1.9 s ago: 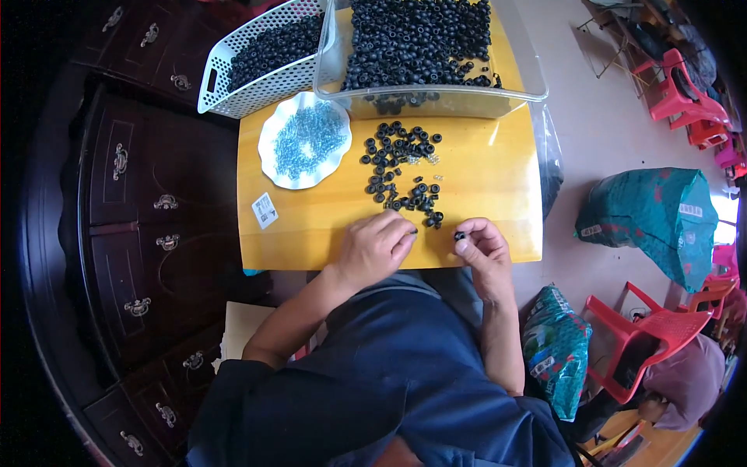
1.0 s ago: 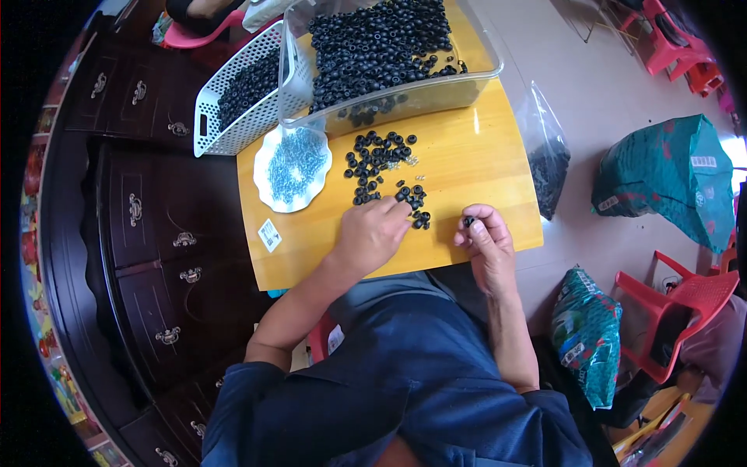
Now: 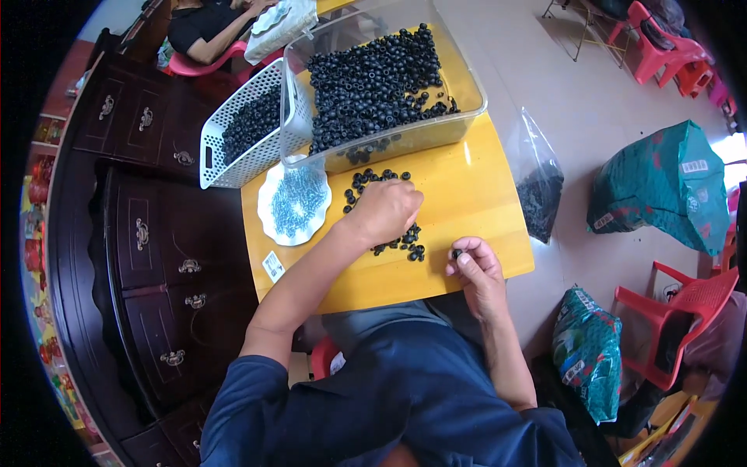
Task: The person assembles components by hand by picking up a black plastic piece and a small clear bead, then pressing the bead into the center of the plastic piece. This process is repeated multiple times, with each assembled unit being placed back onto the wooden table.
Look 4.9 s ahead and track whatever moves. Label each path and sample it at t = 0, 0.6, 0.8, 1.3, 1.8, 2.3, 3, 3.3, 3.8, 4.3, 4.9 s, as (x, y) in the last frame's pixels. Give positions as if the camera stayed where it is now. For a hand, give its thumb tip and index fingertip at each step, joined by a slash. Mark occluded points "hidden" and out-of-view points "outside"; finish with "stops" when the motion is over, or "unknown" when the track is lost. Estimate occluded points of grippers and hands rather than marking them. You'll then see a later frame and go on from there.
black round plastic piece: (456, 253) (452, 254) (450, 257) (449, 262) (450, 285) (441, 274) (449, 264) (450, 265) (448, 268) (446, 271) (441, 282)
small black plastic cap: (397, 218) (397, 218) (397, 218) (397, 218) (397, 218) (397, 218) (402, 224) (439, 266) hidden hidden hidden
left hand: (415, 208)/(409, 206) (430, 251)/(429, 247) (436, 260)/(434, 255) (442, 268)/(441, 262) (423, 280)/(419, 270) (389, 220)/(389, 212) (400, 230)/(399, 225) (429, 269)/(430, 262) (438, 274)/(440, 264) (439, 281)/(441, 266) (438, 294)/(447, 274)
right hand: (461, 256)/(457, 245) (457, 257)/(456, 244) (455, 262)/(455, 249) (452, 265)/(451, 255) (457, 286)/(452, 275) (451, 275)/(442, 265) (457, 266)/(449, 257) (459, 265)/(451, 255) (453, 270)/(450, 259) (452, 273)/(450, 264) (449, 280)/(450, 266)

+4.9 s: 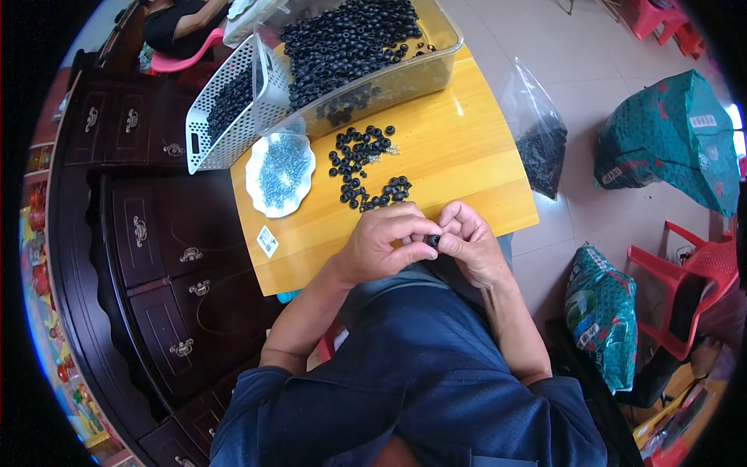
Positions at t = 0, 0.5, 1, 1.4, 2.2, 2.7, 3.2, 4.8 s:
black round plastic piece: (433, 242) (434, 245) (435, 248) (422, 248) (246, 204) hidden hidden hidden
left hand: (430, 255)/(438, 232) (436, 258)/(436, 241) (438, 261)/(436, 243) (421, 259)/(417, 244) (258, 207)/(245, 192) (231, 147)/(229, 134) (316, 201)/(320, 193) (420, 242)/(427, 228)

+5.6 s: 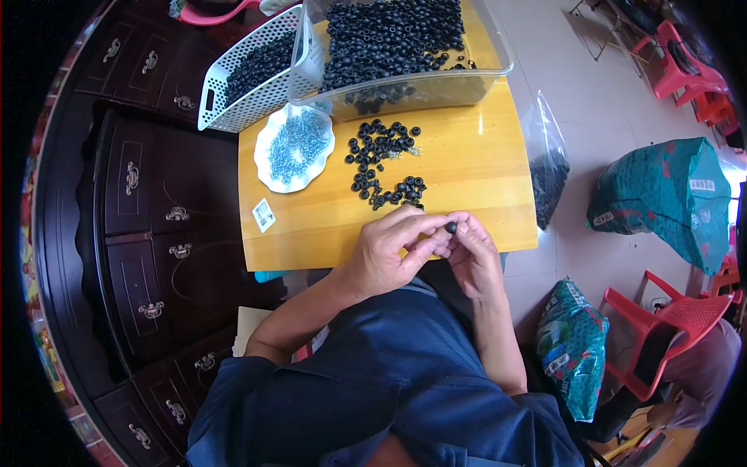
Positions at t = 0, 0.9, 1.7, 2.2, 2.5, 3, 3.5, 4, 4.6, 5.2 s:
black round plastic piece: (451, 228) (470, 217) (460, 221) (450, 229) (448, 231) (447, 239) (441, 245) (457, 226) (463, 221) (464, 222)
small black plastic cap: hidden hidden hidden hidden hidden hidden hidden (431, 238) (402, 218) (401, 217)
left hand: (433, 239)/(448, 218) (415, 226)/(422, 218) (423, 231)/(425, 223) (440, 234)/(442, 224) (439, 235)/(441, 226) (443, 251)/(442, 237) (437, 257)/(437, 241) (429, 243)/(430, 238) (404, 220)/(401, 216) (413, 161)/(415, 155)
right hand: (464, 221)/(448, 220) (481, 218)/(471, 205) (470, 222)/(461, 212) (454, 230)/(451, 221) (452, 232)/(452, 223) (452, 240)/(450, 230) (453, 244)/(447, 235) (459, 229)/(460, 223) (471, 223)/(471, 216) (471, 223)/(470, 217)

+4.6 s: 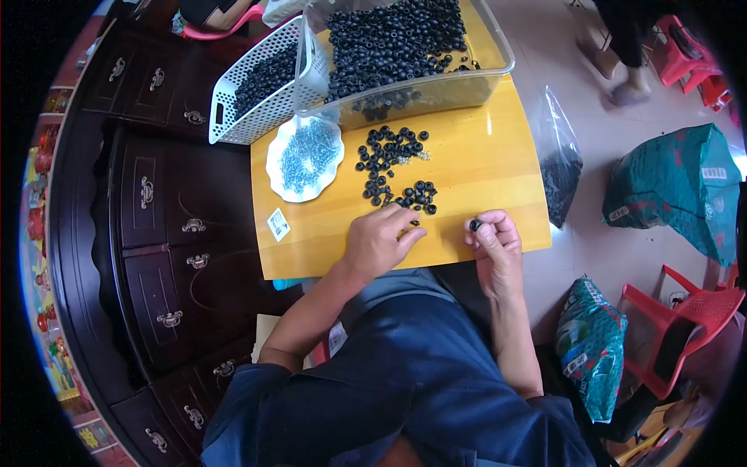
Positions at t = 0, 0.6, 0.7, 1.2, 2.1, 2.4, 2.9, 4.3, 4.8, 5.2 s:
black round plastic piece: (475, 224) (476, 225) (476, 226) (474, 224) (474, 206) (458, 220) (429, 272) (422, 286) stops
left hand: (417, 225)/(414, 222) (423, 166)/(425, 160) (423, 166)/(425, 160) (427, 161)/(425, 157) (409, 220)/(409, 213) (383, 251)/(385, 242) (405, 277)/(407, 270) (416, 294)/(416, 289) stops
right hand: (482, 226)/(482, 219) (483, 226)/(482, 220) (483, 226)/(482, 220) (482, 226)/(482, 220) (481, 207)/(482, 201) (466, 225)/(466, 218) (436, 275)/(434, 264) (431, 281)/(427, 275) stops

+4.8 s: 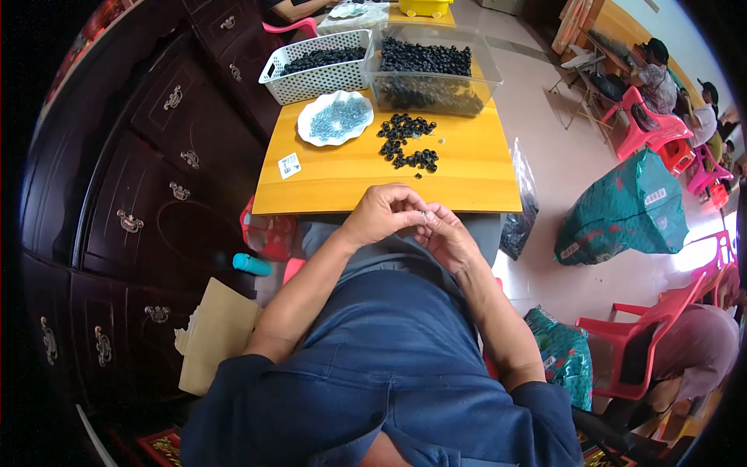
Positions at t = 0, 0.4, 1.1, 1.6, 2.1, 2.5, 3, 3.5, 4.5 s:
black round plastic piece: (425, 216) (425, 214) (432, 206) (437, 201) (436, 203) (431, 204) (428, 208) (426, 210) (421, 211)
small black plastic cap: (418, 175) (418, 175) (418, 175) (417, 176) (420, 190) (422, 204) hidden hidden hidden
left hand: (425, 215)/(426, 213) (421, 213)/(425, 206) (424, 215)/(434, 200) (418, 179)/(421, 171) (415, 190)/(414, 188) (420, 207)/(419, 201) (420, 208)/(420, 203) (421, 211)/(418, 204) (414, 214)/(412, 210)
right hand: (429, 213)/(424, 212) (433, 211)/(426, 210) (439, 206)/(435, 203) (446, 205)/(439, 196) (444, 204)/(437, 197) (440, 206)/(433, 199) (437, 207)/(431, 203) (433, 212)/(428, 208) (431, 210)/(424, 205)

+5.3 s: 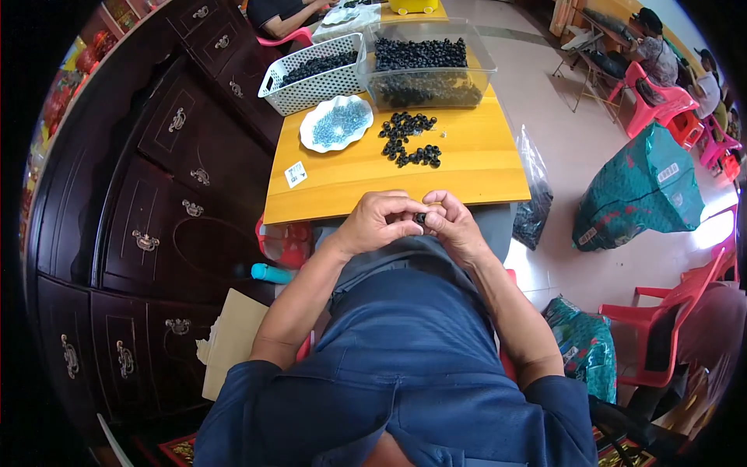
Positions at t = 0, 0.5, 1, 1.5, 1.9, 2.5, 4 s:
black round plastic piece: (420, 218) (421, 220) (421, 222) (422, 224) (335, 111) hidden hidden
left hand: (418, 232)/(427, 213) (423, 233)/(422, 221) (424, 234)/(420, 222) (425, 233)/(422, 223) (342, 119)/(339, 110) (326, 56)/(328, 52) (444, 147)/(445, 142)
right hand: (428, 214)/(426, 201) (428, 217)/(425, 204) (427, 217)/(425, 205) (429, 219)/(424, 210) (433, 232)/(420, 227) (441, 200)/(433, 197) (457, 160)/(452, 160)

